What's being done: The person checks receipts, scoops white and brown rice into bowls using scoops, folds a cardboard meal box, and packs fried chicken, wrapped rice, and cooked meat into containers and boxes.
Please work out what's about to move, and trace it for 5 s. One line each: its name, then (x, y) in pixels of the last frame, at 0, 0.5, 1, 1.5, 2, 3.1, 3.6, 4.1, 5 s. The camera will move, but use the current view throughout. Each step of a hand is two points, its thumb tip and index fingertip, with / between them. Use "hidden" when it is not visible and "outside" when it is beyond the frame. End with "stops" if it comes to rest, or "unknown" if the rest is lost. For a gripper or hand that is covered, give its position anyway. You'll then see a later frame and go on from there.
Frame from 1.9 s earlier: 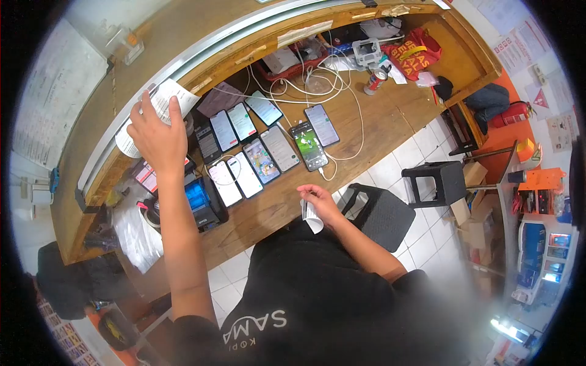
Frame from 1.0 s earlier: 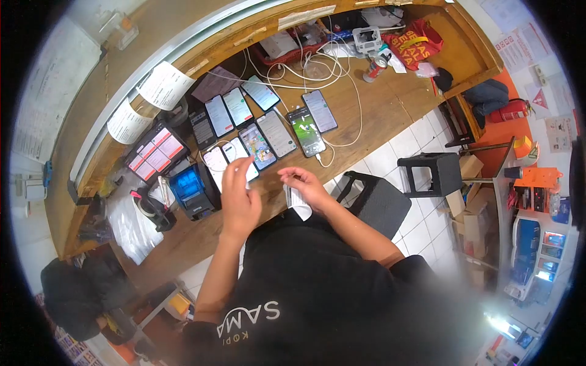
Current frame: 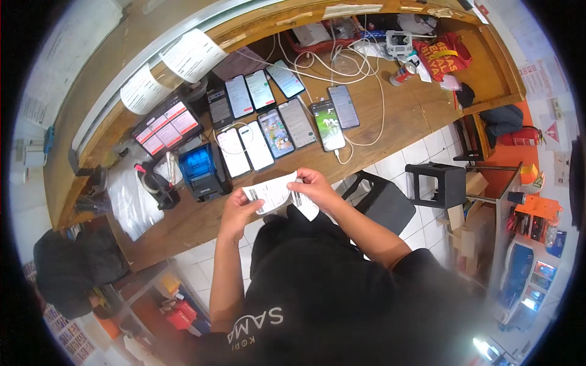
white paper receipt: (270, 193) (209, 276) outside outside outside outside stops
white paper receipt: (306, 206) (259, 265) (221, 354) outside outside outside outside outside outside
left hand: (262, 200)/(257, 191) (213, 288)/(202, 282) outside outside outside outside outside outside outside
right hand: (289, 186)/(288, 181) (246, 257)/(229, 244) (220, 356)/(203, 350) outside outside outside outside outside outside

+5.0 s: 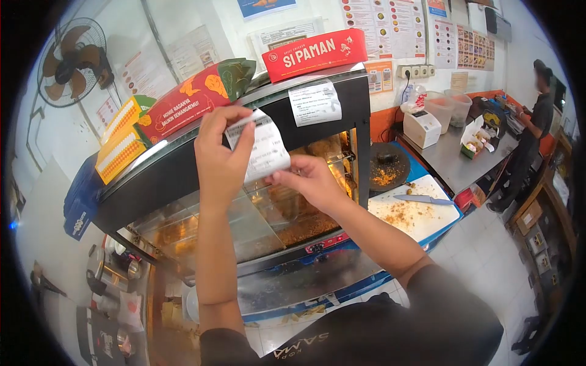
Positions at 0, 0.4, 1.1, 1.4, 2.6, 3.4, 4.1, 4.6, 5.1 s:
white paper receipt: (261, 146) (264, 129) (265, 112) (265, 116) (259, 121) stops
yellow cardboard meal box: (124, 117) (124, 117) (124, 117) (124, 117) (124, 117) (124, 117) (134, 111) (127, 108) (133, 94)
left hand: (248, 128)/(245, 117) (248, 115)/(250, 93) (279, 124)/(265, 100) (277, 115)/(266, 98) (306, 275)/(310, 271) (295, 296)/(300, 295) (135, 96)/(135, 100) (138, 79)/(137, 82) (127, 75)/(127, 79)
right hand: (276, 176)/(269, 170) (271, 154)/(268, 157) (275, 160)/(269, 161) (271, 163)/(265, 164) (379, 293)/(375, 292) (364, 292)/(369, 292) (396, 300)/(397, 304) stops

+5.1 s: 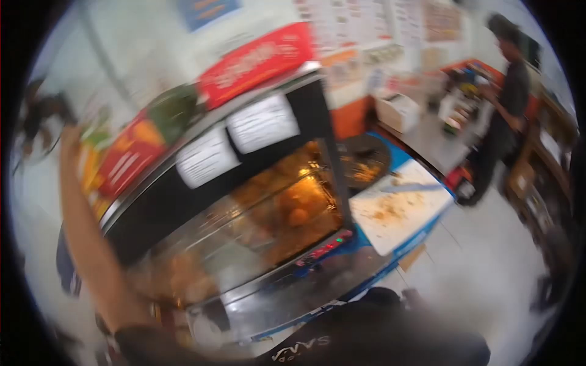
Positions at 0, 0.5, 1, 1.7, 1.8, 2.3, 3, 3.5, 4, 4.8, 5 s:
yellow cardboard meal box: (92, 142) (48, 116) (254, 323) (277, 311) (277, 317) (260, 309) (282, 321) (258, 320) (265, 344) (308, 310) (309, 281)
left hand: (83, 124)/(84, 127) (47, 114)/(42, 118) (258, 345)/(258, 344) (284, 332)/(291, 327) (287, 331)/(294, 326) (251, 335)/(258, 319) (286, 330)/(290, 323) (248, 315)/(251, 302) (248, 338)/(247, 334) (294, 298)/(291, 293) (291, 299)/(288, 298)
right hand: (403, 292)/(403, 294) (399, 288)/(397, 288) (282, 307)/(274, 306) (284, 324)/(274, 318) (292, 328)/(283, 325) (301, 293)/(299, 280) (302, 320)/(282, 313) (285, 351)/(279, 339) (272, 341)/(266, 341) (324, 287)/(325, 281) (367, 268)/(367, 262)

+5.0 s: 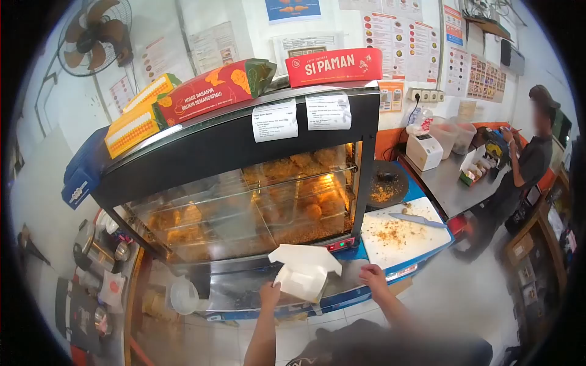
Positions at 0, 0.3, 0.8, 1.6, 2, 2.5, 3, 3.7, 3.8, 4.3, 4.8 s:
blue and white paper bowl: hidden hidden hidden hidden hidden (84, 281) (84, 281) (84, 281) (85, 282) (79, 280) (64, 258)
blue and white paper bowl: hidden hidden hidden hidden hidden (76, 278) (76, 278) (83, 279) (85, 282) (78, 279) (63, 260)
left hand: (280, 285)/(277, 284) (280, 294)/(276, 291) (268, 347)/(267, 345) unknown
right hand: (362, 272)/(363, 268) (378, 291)/(379, 288) (333, 317)/(333, 310) (209, 341)/(209, 337) (171, 324)/(173, 322) (118, 314)/(118, 314) (111, 297)/(113, 297) (155, 265)/(158, 268) (157, 262)/(161, 265) (161, 260)/(166, 262) (128, 269)/(132, 270)

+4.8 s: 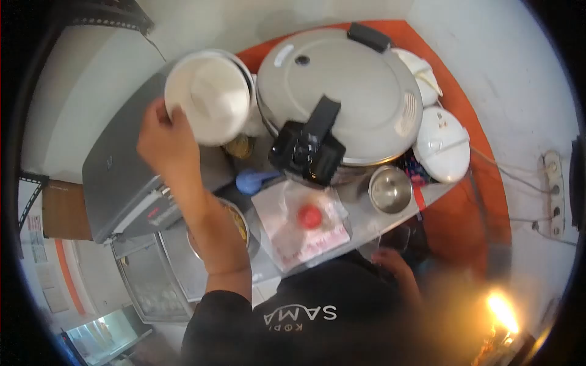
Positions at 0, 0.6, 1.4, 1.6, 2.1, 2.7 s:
blue and white paper bowl: (220, 94) (280, 248) (280, 219) stops
blue and white paper bowl: (207, 98) (242, 258) (264, 264) (259, 270) stops
blue plastic rice scoop: (254, 180) (254, 180) (254, 180) (252, 181) (243, 165) (353, 244)
large silver rice cooker lid: (339, 95) (339, 95) (339, 95) (339, 95) (339, 95) (357, 83)
left hand: (174, 109)/(168, 101) (228, 274)/(226, 269) (250, 276)/(240, 272) (245, 282)/(232, 279) (268, 247)/(252, 228) (349, 125)/(327, 36)
right hand: (374, 258)/(374, 258) (283, 274)/(288, 231) (315, 225)/(318, 213) (270, 192)/(267, 183) (257, 180)/(257, 173) (377, 249)/(368, 227)

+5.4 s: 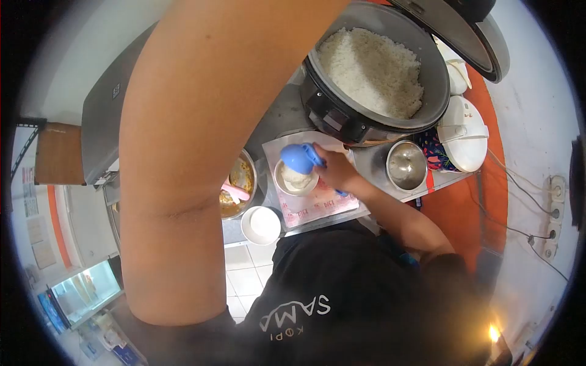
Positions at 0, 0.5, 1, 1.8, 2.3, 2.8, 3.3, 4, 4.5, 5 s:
blue plastic rice scoop: hidden hidden (308, 180) (372, 168) (384, 171) stops
large silver rice cooker lid: hidden hidden (447, 40) (384, 58) stops
red rice mold with plastic liner: (324, 175) (324, 175) (324, 175) (335, 173) (339, 168) (356, 177) (408, 163) (434, 148) (448, 164) (411, 148)
white rice paddle: (463, 70) (463, 70) (463, 70) (463, 70) (463, 70) (464, 66) (443, 42) (507, 45) (456, 70) (448, 75)
small white rice cooker lid: (456, 71) (456, 71) (456, 71) (456, 71) (456, 71) (456, 71) (459, 65) (500, 51) (484, 49) (484, 49)

